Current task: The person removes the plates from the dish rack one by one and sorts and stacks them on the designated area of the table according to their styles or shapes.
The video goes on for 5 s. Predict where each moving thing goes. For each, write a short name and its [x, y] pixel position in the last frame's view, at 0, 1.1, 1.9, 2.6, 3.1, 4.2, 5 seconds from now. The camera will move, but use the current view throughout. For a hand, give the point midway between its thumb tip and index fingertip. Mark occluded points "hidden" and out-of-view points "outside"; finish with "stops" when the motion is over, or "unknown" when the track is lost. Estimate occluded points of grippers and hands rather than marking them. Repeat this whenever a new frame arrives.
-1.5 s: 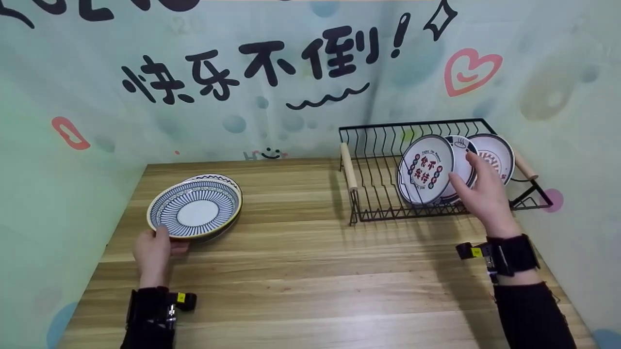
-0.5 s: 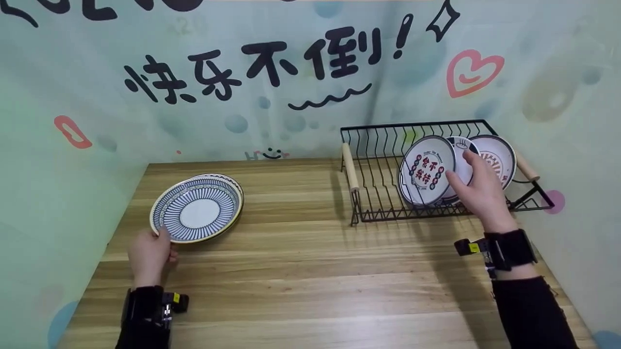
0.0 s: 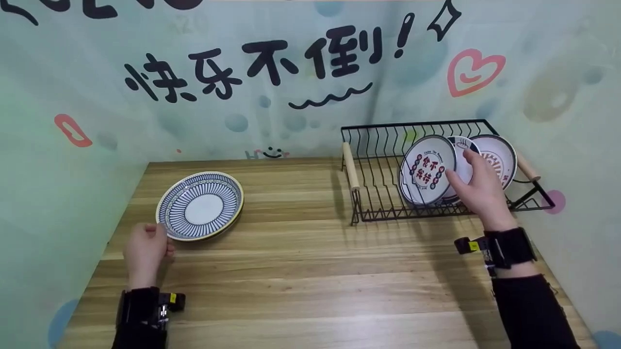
left hand: [159, 219] [164, 218] [175, 215] [184, 214] [196, 211] [234, 204] [256, 202]
right hand: [456, 153] [453, 152] [450, 155] [446, 163] [450, 170] [451, 172] [456, 171]

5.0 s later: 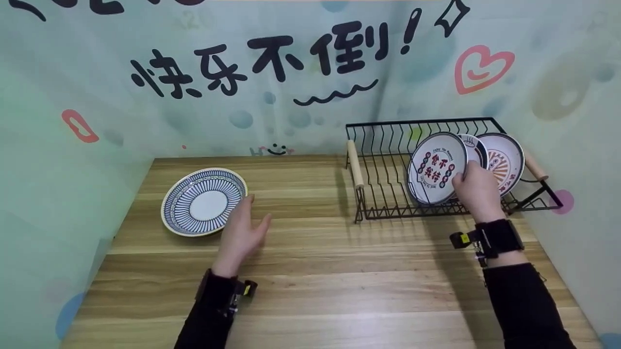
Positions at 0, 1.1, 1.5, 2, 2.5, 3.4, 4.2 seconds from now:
white plate with red Chinese characters: [438, 168] [451, 146] [442, 146] [432, 147] [418, 150] [387, 161] [364, 178]
left hand: [260, 198] [289, 199] [296, 197] [301, 192] [305, 187] [307, 183] [310, 184]
right hand: [462, 169] [481, 151] [472, 153] [462, 156] [447, 162] [419, 172] [397, 181]

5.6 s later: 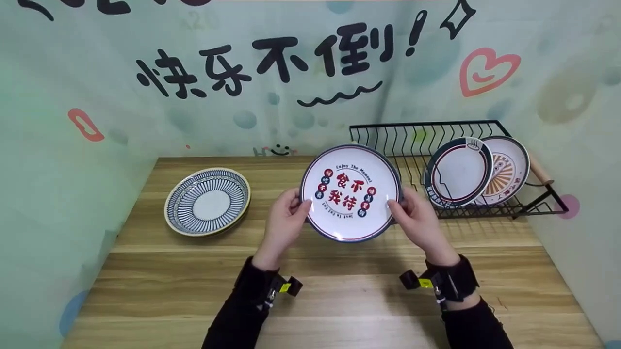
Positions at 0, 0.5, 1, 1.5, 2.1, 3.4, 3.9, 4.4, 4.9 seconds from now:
white plate with red Chinese characters: [350, 193] [346, 193] [334, 189] [321, 182] [309, 179] [302, 195] [302, 199] stops
left hand: [309, 192] [303, 189] [293, 185] [282, 182] [274, 182] [272, 193] [273, 195] stops
right hand: [385, 189] [384, 186] [387, 184] [392, 182] [400, 184] [414, 187] [422, 186] [431, 184] [439, 179]

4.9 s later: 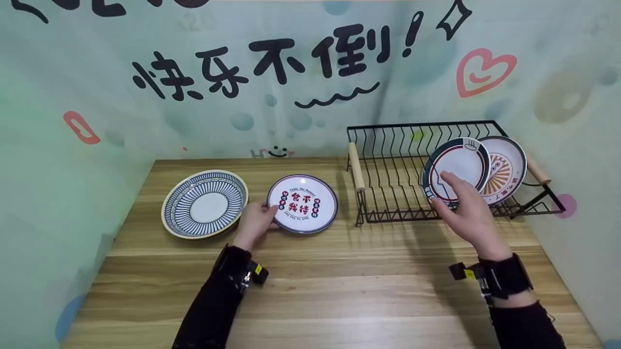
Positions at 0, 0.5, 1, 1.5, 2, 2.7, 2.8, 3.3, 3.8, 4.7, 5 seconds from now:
left hand: [274, 200] [265, 197] [260, 190] [254, 189] [251, 188] [252, 194] [252, 196] [261, 201] [267, 203] [281, 209] [286, 211]
right hand: [437, 180] [445, 178] [452, 173] [463, 166] [471, 160] [484, 154] [487, 154] [490, 155] [490, 156] [482, 156] [483, 159]

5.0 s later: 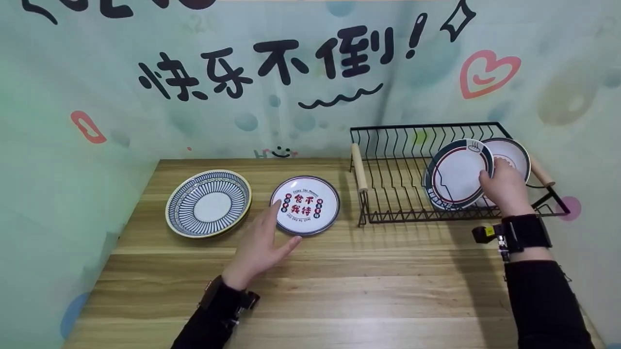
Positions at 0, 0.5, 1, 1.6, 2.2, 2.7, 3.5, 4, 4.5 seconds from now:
white plate with dark teal rim and red ring: [460, 174] [459, 174] [461, 173] [465, 172] [472, 171] [479, 169] [479, 156] [464, 158] [447, 157]
left hand: [289, 211] [299, 213] [305, 213] [311, 211] [316, 208] [318, 207] [317, 200] [319, 196] [323, 191]
right hand: [486, 161] [488, 164] [488, 165] [492, 165] [504, 163] [511, 157] [519, 151] [503, 150] [487, 150]

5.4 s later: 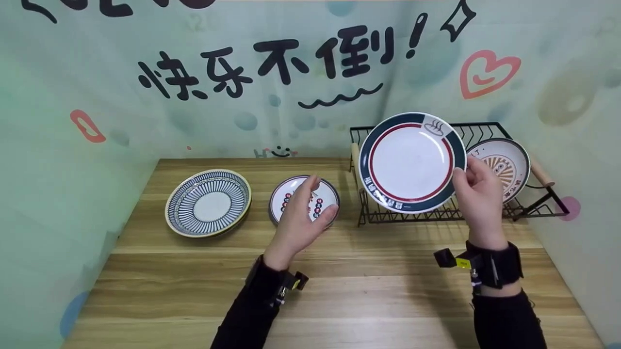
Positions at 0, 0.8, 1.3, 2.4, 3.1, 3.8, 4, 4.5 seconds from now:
white plate with dark teal rim and red ring: [412, 163] [384, 177] [370, 189] [357, 200] [349, 201] [328, 194] [322, 193] [311, 193]
left hand: [324, 183] [324, 179] [324, 177] [315, 188] [307, 187] [287, 183] [282, 182] [271, 185]
right hand: [453, 156] [422, 167] [410, 175] [397, 182] [393, 184] [400, 184] [402, 184] [410, 187]

